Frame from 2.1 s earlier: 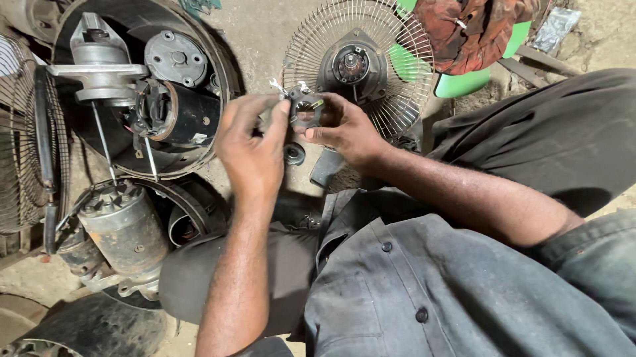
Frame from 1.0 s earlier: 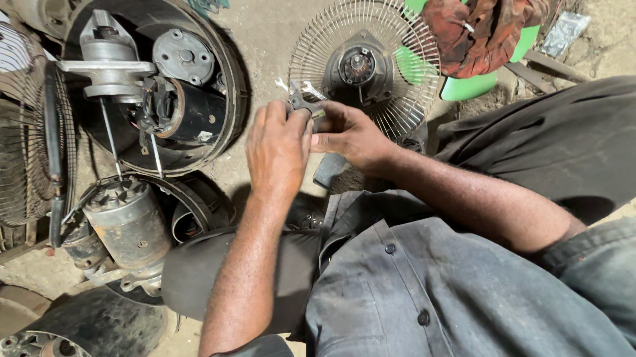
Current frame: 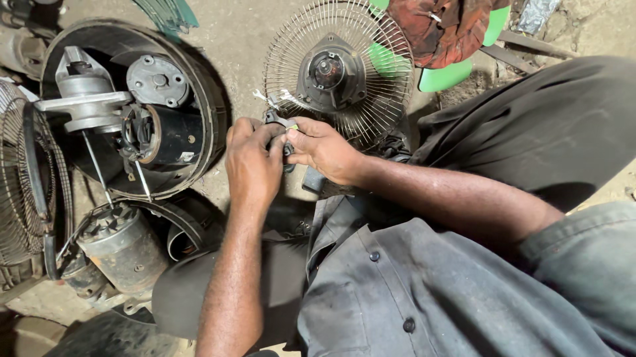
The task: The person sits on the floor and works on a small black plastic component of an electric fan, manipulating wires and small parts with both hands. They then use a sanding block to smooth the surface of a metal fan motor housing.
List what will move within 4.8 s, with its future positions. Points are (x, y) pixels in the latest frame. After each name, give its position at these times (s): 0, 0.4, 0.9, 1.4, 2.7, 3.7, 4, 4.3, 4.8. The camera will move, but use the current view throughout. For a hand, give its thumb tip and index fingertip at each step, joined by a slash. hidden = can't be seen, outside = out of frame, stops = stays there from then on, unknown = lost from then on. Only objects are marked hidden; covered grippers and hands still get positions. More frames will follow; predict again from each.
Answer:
black plastic brush holder with wires: (279, 131) (281, 124) (286, 115) (282, 115) (327, 74) (332, 69) stops
left hand: (283, 138)/(279, 130) (251, 124)/(251, 114) (262, 125)/(264, 124) (264, 124)/(262, 120) (316, 83)/(315, 91) (314, 68)/(315, 71) (309, 71)/(306, 71) (312, 81)/(309, 80) (322, 84)/(320, 82)
right hand: (291, 132)/(278, 130) (295, 121)/(280, 121) (305, 102)/(284, 113) (310, 86)/(276, 108) (339, 47)/(329, 63) (348, 53)/(348, 58) (358, 64)/(354, 66) (361, 63)/(358, 64) (359, 68)/(356, 68)

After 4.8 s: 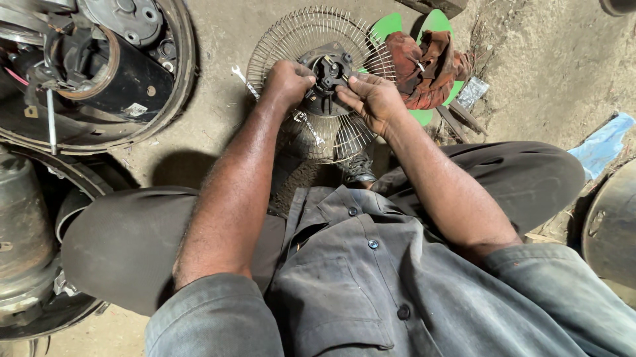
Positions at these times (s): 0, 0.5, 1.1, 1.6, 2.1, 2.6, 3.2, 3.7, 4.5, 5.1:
black plastic brush holder with wires: (332, 72) (336, 72) (333, 70) (335, 66) (332, 60) (334, 58) (346, 50) stops
left hand: (314, 80)/(311, 78) (313, 77)/(314, 64) (321, 64)/(324, 61) (326, 71)/(321, 65) (329, 74)/(325, 75) (336, 81)/(334, 76) (343, 73)/(339, 69) (339, 59)/(334, 58) (338, 65)/(335, 57) (334, 69)/(333, 59)
right hand: (355, 78)/(351, 77) (356, 80)/(351, 77) (350, 81)/(343, 79) (348, 78)/(342, 75) (348, 70)/(345, 68) (347, 70)/(344, 65) (356, 64)/(344, 56) (348, 66)/(342, 62) (345, 65)/(339, 58) (349, 62)/(342, 65)

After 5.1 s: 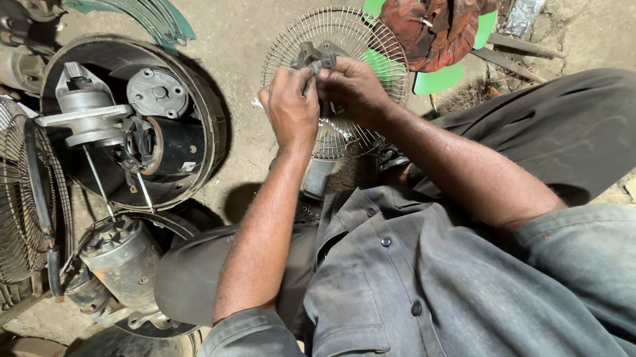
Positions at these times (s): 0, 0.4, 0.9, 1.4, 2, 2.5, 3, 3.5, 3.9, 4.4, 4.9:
black plastic brush holder with wires: (316, 60) (319, 64) (298, 114) (296, 109) (299, 103) (298, 107) (295, 102) (299, 92) (319, 92) (374, 66) (376, 60)
left hand: (315, 82)/(309, 74) (316, 77)/(311, 67) (293, 117)/(288, 119) (291, 111)/(286, 113) (295, 111)/(292, 102) (305, 127)/(295, 108) (298, 122)/(294, 107) (300, 116)/(292, 99) (311, 109)/(299, 89) (311, 74)/(315, 67) (316, 81)/(316, 70)
right hand: (322, 72)/(317, 78) (325, 74)/(321, 79) (300, 120)/(292, 117) (301, 120)/(294, 114) (305, 110)/(298, 101) (303, 113)/(298, 108) (301, 110)/(294, 109) (307, 98)/(300, 97) (335, 91)/(333, 92) (373, 70)/(373, 73) (372, 66)/(371, 67)

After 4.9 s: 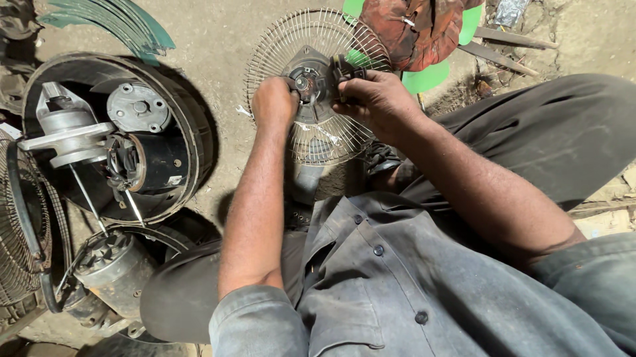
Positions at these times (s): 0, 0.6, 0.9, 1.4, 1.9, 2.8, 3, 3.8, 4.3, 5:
black plastic brush holder with wires: (347, 77) (344, 79) (345, 82) (343, 91) (335, 90) (339, 87) (327, 87) stops
left hand: (294, 95)/(294, 84) (286, 89)/(289, 87) (286, 92)/(286, 91) (289, 92)/(291, 92) (292, 91)/(293, 88) (285, 81)/(285, 80) (316, 90)/(313, 87) (323, 94)/(315, 88) stops
right hand: (343, 84)/(343, 84) (343, 84)/(345, 85) (342, 90)/(339, 92) (342, 99)/(340, 94) (340, 96)/(337, 93) (339, 93)/(336, 90) (335, 95)/(329, 93) (335, 95)/(329, 88) (334, 95)/(328, 87) (335, 96)/(333, 86)

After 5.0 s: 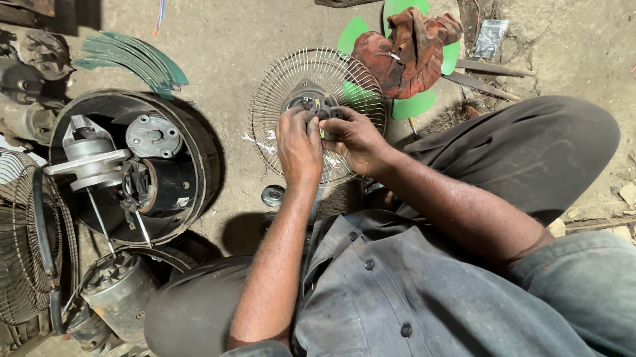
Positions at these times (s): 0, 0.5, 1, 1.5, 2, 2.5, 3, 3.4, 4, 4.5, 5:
left hand: (317, 119)/(309, 116) (314, 123)/(309, 113) (312, 123)/(307, 113) (315, 122)/(306, 114) (317, 117)/(306, 117) (314, 121)/(307, 102) (259, 106)/(252, 97) (285, 129)/(300, 136) (275, 122)/(270, 106) (284, 117)/(285, 99) (293, 116)/(296, 103)

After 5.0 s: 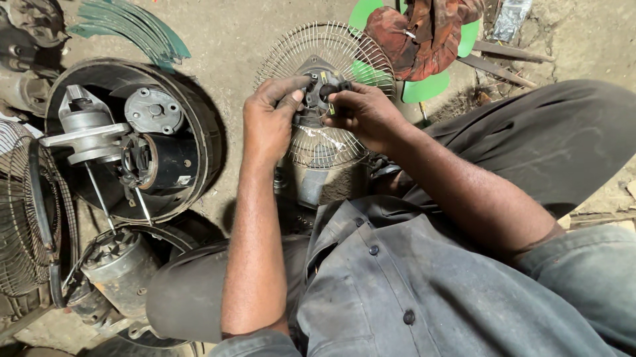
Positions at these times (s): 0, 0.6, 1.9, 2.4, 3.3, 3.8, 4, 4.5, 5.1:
black plastic brush holder with wires: (327, 92) (324, 96) (316, 103) stops
left hand: (303, 93)/(307, 79) (307, 102)/(309, 92) (306, 111)/(299, 103) (311, 113)/(302, 115) (310, 101)/(302, 104) (313, 101)/(304, 103) (313, 103)/(304, 101) (313, 102)/(304, 106) (307, 103)/(301, 105)
right hand: (334, 96)/(330, 96) (325, 103)/(319, 98) (320, 108)/(316, 108) (322, 105)/(319, 108) (318, 108)/(311, 105) (319, 109)/(312, 104) (319, 110)/(314, 105) stops

